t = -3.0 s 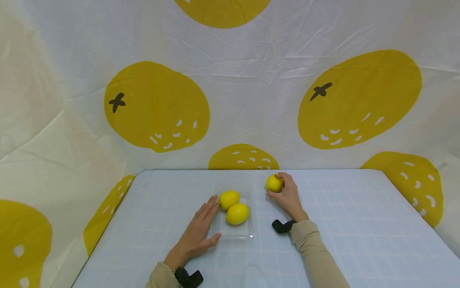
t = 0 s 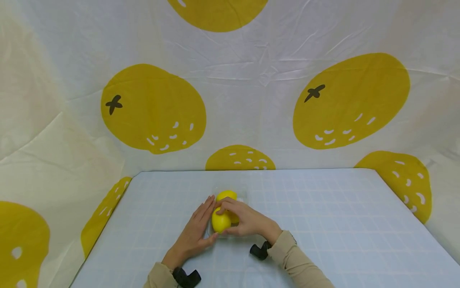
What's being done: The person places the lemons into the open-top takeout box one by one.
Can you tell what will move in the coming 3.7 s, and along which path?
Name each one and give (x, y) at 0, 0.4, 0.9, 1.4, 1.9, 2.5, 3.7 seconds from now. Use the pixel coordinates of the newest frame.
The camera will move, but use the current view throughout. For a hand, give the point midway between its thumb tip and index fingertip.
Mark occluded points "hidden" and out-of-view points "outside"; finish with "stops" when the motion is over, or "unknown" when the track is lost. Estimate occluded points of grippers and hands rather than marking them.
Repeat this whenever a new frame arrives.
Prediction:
right hand: (219, 227) (224, 229) (230, 215) (232, 214) (233, 211) (230, 210) (232, 207)

